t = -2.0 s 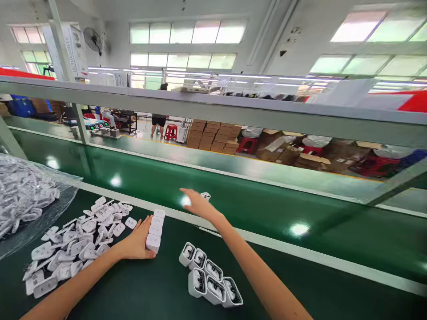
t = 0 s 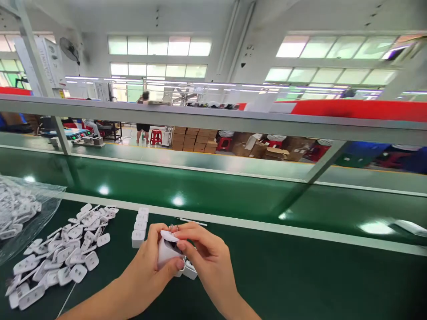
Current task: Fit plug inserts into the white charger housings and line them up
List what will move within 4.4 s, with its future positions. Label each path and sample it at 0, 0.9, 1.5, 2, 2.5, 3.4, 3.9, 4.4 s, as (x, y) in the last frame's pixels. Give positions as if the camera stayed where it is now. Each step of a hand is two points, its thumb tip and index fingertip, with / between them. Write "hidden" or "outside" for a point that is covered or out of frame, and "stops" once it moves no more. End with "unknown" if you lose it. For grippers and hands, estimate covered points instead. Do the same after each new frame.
white charger housing: (169, 253) (175, 232) (189, 248) (176, 226) (181, 229) (145, 263) (133, 279) (111, 305)
white plug insert: (169, 236) (177, 210) (186, 217) (178, 205) (179, 204) (148, 255) (134, 270) (131, 259)
left hand: (181, 253)/(174, 237) (168, 224)/(169, 224) (190, 270)/(179, 248) (178, 237)/(165, 242) (179, 266)/(161, 242) (128, 271)/(138, 254) (115, 274)/(123, 259) outside/(154, 272)
right hand: (178, 236)/(173, 236) (169, 257)/(170, 221) (203, 262)/(181, 232) (184, 238)/(169, 224) (190, 254)/(175, 222) (154, 273)/(150, 275) (141, 280)/(141, 286) (151, 265)/(145, 267)

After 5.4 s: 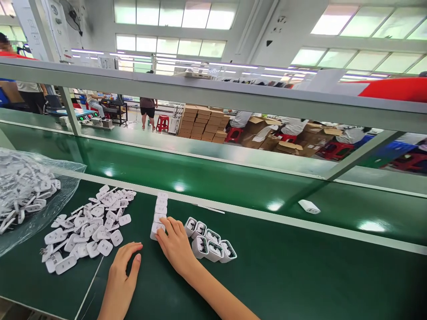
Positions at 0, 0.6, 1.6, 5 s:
white charger housing: (190, 226) (189, 229) (111, 306) (155, 292)
white plug insert: hidden hidden (132, 257) (157, 281)
left hand: (139, 252)/(143, 246) (146, 259)/(149, 252) (112, 314)/(125, 282) (149, 301)/(151, 272)
right hand: (160, 232)/(156, 234) (192, 232)/(186, 219) (127, 256)/(131, 250) (161, 289)/(156, 290)

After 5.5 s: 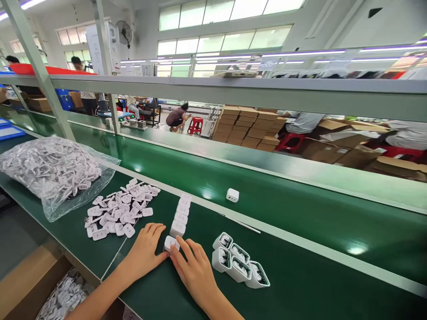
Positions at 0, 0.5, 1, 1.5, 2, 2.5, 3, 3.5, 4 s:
white charger housing: (232, 195) (232, 195) (217, 184) (186, 234) (71, 283) outside hidden hidden hidden
white plug insert: hidden hidden hidden hidden hidden (142, 266) (177, 302) outside outside
left hand: (164, 250)/(167, 228) (168, 241)/(170, 225) (160, 243)/(162, 229) (173, 271)/(172, 239) (107, 269)/(109, 252) (135, 316)/(136, 273) outside/(166, 277) outside/(198, 294) outside/(197, 291)
right hand: (176, 251)/(173, 246) (203, 229)/(199, 213) (210, 186)/(212, 182) (189, 279)/(174, 271) (117, 240)/(121, 229) (144, 265)/(143, 266) (190, 312)/(175, 306) outside outside

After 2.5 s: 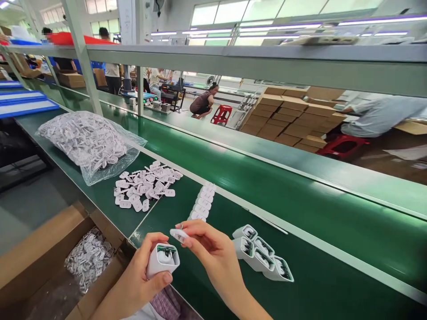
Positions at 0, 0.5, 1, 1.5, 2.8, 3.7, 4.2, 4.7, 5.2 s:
white charger housing: (163, 260) (236, 297) outside outside outside outside (277, 297) (268, 277) (206, 246)
white plug insert: (179, 235) (219, 270) (269, 305) (265, 300) (289, 308) (268, 281) (258, 270) (224, 253) (202, 242)
left hand: (171, 271)/(165, 240) (212, 296)/(196, 249) outside/(227, 269) (245, 313)/(226, 267) (270, 315)/(266, 314) unknown
right hand: (182, 234)/(178, 235) (229, 280)/(217, 272) (278, 313)/(263, 308) (268, 307)/(265, 306) outside/(274, 302) (304, 308)/(252, 277) (260, 312)/(247, 260) (280, 278)/(245, 266) (257, 231)/(251, 217)

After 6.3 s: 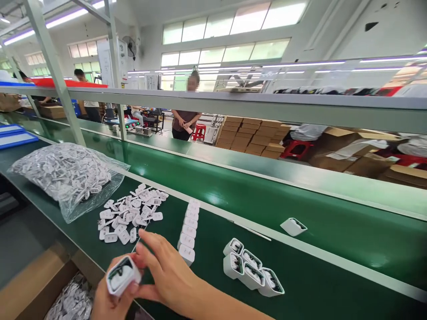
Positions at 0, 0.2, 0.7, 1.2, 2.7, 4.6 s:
white charger housing: (123, 276) (75, 289) (136, 292) (167, 299) outside (183, 277)
white plug insert: hidden hidden (132, 267) (179, 290) outside (183, 274)
white charger housing: (294, 227) (294, 227) (294, 227) (294, 227) (294, 227) (190, 184)
left hand: (135, 273)/(135, 258) (93, 280)/(92, 262) (135, 305)/(138, 283) (181, 312)/(168, 277) outside (178, 281)/(181, 270)
right hand: (131, 290)/(132, 249) (124, 252)/(132, 234) (141, 261)/(129, 254) (186, 288)/(171, 283) outside (190, 184)/(191, 182)

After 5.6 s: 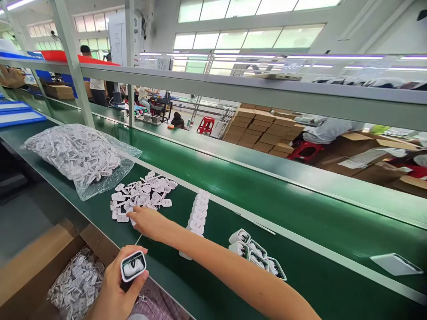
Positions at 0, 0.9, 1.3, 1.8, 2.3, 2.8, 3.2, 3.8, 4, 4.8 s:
white charger housing: (133, 266) (227, 297) outside (303, 319) (289, 311) (190, 276) (191, 261) (189, 258) (189, 258) hidden
white plug insert: (132, 216) (238, 288) (263, 300) (285, 291) (270, 278) (188, 275) (190, 261) (190, 256) (190, 256) hidden
white charger housing: (396, 264) (396, 264) (396, 264) (396, 264) (396, 264) (396, 264) (281, 203) (152, 232) (152, 235) (254, 280)
white plug insert: hidden hidden hidden hidden hidden hidden hidden (149, 203) (142, 202) (228, 267)
left hand: (145, 264)/(143, 251) (232, 297)/(204, 259) (261, 315)/(240, 295) outside/(255, 305) (263, 271)/(241, 286) (177, 280)/(186, 274) (182, 261)/(182, 259) (155, 238)/(147, 233) (156, 244)/(153, 237) (228, 278)/(204, 249)
right hand: (135, 225)/(130, 219) (246, 299)/(238, 295) outside/(266, 306) (324, 315)/(264, 293) (305, 312)/(243, 269) (290, 226)/(279, 222) (273, 203)/(274, 200) (151, 208)/(149, 205) (147, 207)/(146, 211) (230, 270)/(229, 266)

